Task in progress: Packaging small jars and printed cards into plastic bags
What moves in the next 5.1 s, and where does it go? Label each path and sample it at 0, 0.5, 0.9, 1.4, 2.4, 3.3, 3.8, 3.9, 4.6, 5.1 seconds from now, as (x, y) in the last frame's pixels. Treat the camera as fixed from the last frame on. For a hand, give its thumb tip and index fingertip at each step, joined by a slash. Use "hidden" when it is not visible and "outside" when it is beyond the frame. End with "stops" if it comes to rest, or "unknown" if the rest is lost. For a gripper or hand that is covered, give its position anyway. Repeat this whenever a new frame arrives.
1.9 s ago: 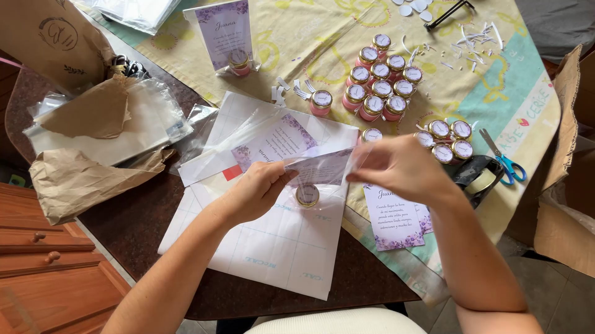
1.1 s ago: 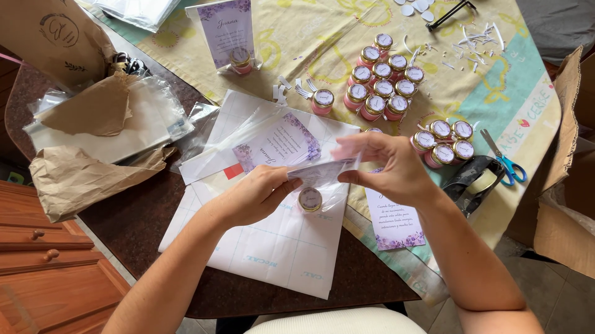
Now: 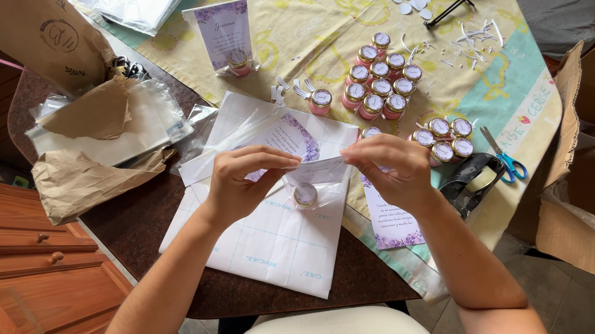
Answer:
clear bag packed with jar and floral card: (314, 180) (314, 173) (315, 165) (331, 131) (335, 141) (320, 181) (316, 181) stops
left hand: (293, 164)/(299, 165) (299, 217)/(301, 175) (308, 212)/(304, 179) (297, 173)/(297, 155) (302, 188)/(306, 156) (296, 173)/(301, 169) (299, 166)/(306, 161) (300, 166)/(308, 162) (233, 167)/(235, 159) (433, 216)/(436, 208)
right hand: (344, 155)/(340, 157) (331, 163)/(332, 161) (336, 151)/(336, 156) (357, 128)/(370, 93) (376, 122)/(375, 109) (344, 161)/(355, 161) (340, 164)/(337, 171) (339, 160)/(334, 165) (577, 99)/outside (473, 223)/(471, 219)

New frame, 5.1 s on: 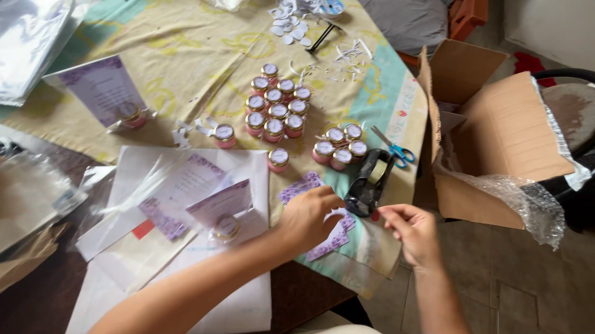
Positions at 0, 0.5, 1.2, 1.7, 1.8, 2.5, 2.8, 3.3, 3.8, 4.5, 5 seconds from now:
blue-handled scissors: (393, 148) (396, 149) (426, 217) (395, 228) (395, 227) (424, 216) (398, 157) (393, 158) stops
piece of clear tape: hidden (361, 209) (358, 210) (357, 210) (358, 210) (352, 231) (327, 223) (307, 241) (245, 244) (206, 188) (191, 199)
left hand: (341, 216)/(341, 209) (359, 213)/(354, 215) (359, 208)/(354, 216) (357, 213)/(355, 217) (358, 213)/(355, 218) (355, 230)/(347, 237) (327, 222)/(321, 232) (303, 244)/(299, 252) (245, 246)/(242, 249) (201, 207)/(199, 190) (186, 200)/(187, 203)
right hand: (382, 211)/(381, 208) (400, 160)/(409, 155) (440, 230)/(429, 245) (404, 239)/(414, 251) (402, 239)/(414, 248) (420, 222)/(424, 228) (401, 165)/(408, 165) (318, 242)/(312, 237) (301, 231)/(303, 224) (253, 205)/(237, 172) (258, 200)/(251, 182)

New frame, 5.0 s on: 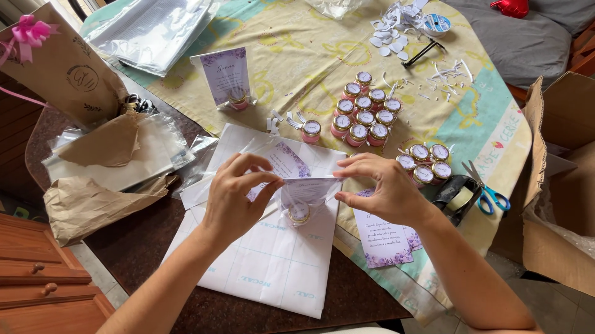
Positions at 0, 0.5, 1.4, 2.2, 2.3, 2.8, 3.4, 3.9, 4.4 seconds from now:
clear bag packed with jar and floral card: (305, 198) (308, 199) (298, 210) (290, 206) (290, 206) (287, 207) (287, 207) (299, 211) (304, 202)
left hand: (278, 180)/(278, 182) (296, 187)/(300, 183) (301, 204)/(306, 189) (283, 237)/(293, 169) (282, 237)/(290, 169) (282, 237)/(289, 169) (282, 239)/(289, 171) (259, 187)/(318, 167) (287, 188)/(291, 184)
right hand: (340, 196)/(337, 177) (343, 198)/(341, 183) (321, 276)/(307, 240) (305, 211)/(306, 211) (306, 210)/(307, 211) (296, 210)/(296, 208) (309, 216)/(295, 205) (280, 255)/(316, 220) (315, 190)/(318, 175)

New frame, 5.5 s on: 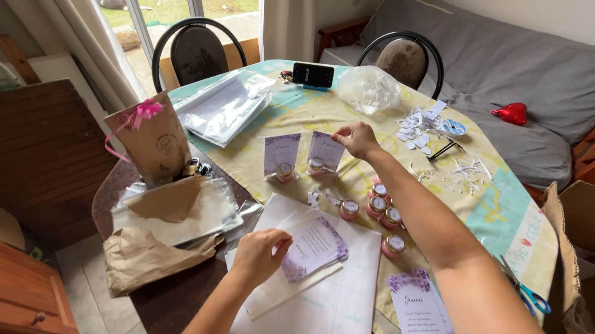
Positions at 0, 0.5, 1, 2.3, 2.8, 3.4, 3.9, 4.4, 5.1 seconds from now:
clear bag packed with jar and floral card: (324, 155) (321, 153) (321, 152) (258, 155) stops
clear bag packed with jar and floral card: (282, 157) (282, 157) (282, 157) (240, 140) stops
empty clear plastic bag: hidden hidden hidden hidden (267, 242) (277, 249) (346, 312) (351, 296) (352, 285)
left hand: (288, 242)/(291, 243) (288, 242)/(290, 242) (287, 236)/(287, 226) (242, 162)/(233, 150) (288, 290)/(292, 266) (280, 282)/(284, 280) (356, 283)/(350, 257) (345, 271)/(340, 263) (305, 236)/(306, 234)
right hand: (331, 138)/(334, 138) (323, 134)/(322, 132) (327, 134)/(328, 125) (271, 158)/(276, 150) (427, 285)/(412, 263) outside (351, 281)/(352, 281) (359, 275)/(361, 255) (386, 252)/(391, 253)

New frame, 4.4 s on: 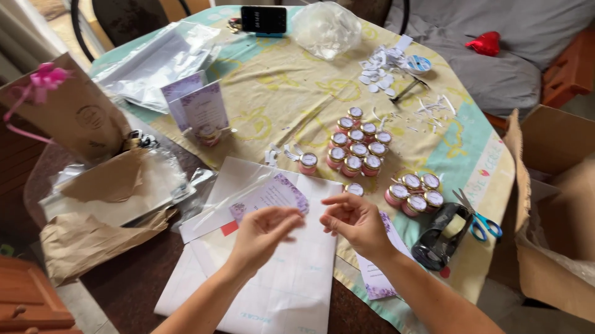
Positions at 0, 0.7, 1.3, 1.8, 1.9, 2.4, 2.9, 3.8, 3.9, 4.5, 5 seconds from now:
empty clear plastic bag: (314, 241) (317, 231) (307, 256) (304, 251) (302, 251) (306, 264) (309, 274) (309, 279) stops
small pink jar with gold lid and white bow: (397, 195) (397, 195) (397, 195) (397, 195) (397, 195) (397, 195) (397, 195) (396, 194) (391, 189) (380, 187) (382, 185)
left hand: (304, 219)/(301, 212) (263, 190)/(265, 189) (294, 224)/(294, 207) (297, 224)/(292, 218) (298, 227)/(292, 220) (306, 235)/(304, 201) (302, 241)/(295, 243) (299, 240)/(290, 243) (299, 241)/(290, 243) (299, 240)/(290, 242) (295, 233)/(297, 222)
right hand: (321, 221)/(322, 202) (348, 195)/(353, 196) (321, 228)/(318, 230) (322, 218)/(328, 201) (319, 224)/(326, 191) (316, 235)/(314, 236) (318, 250)/(315, 246) (402, 197)/(397, 188) (394, 191)/(393, 183) (379, 190)/(388, 182) (383, 195)/(377, 179)

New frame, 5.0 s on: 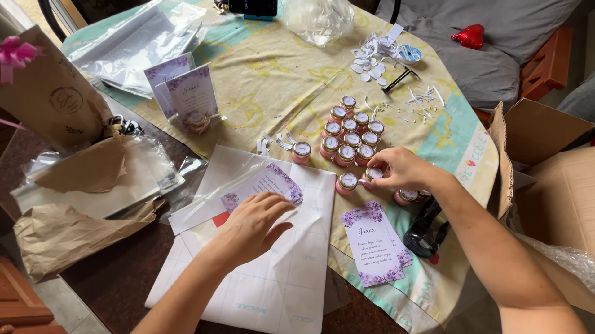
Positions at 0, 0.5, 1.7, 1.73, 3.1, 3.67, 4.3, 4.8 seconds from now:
small pink jar with gold lid and white bow: (374, 175) (325, 237) (315, 231) (316, 231) (320, 228) (316, 234) (359, 187) (361, 202)
left hand: (290, 225)/(291, 213) (324, 264)/(318, 205) (312, 233)/(308, 220) (308, 227)/(306, 217) (292, 206)/(288, 196) (324, 244)/(319, 218) (299, 215)/(302, 215) (330, 233)/(332, 189)
right hand: (375, 186)/(368, 169) (335, 233)/(318, 218) (312, 244)/(305, 216) (312, 243)/(306, 214) (321, 243)/(315, 211) (326, 240)/(313, 210) (376, 187)/(351, 170) (360, 214)/(355, 187)

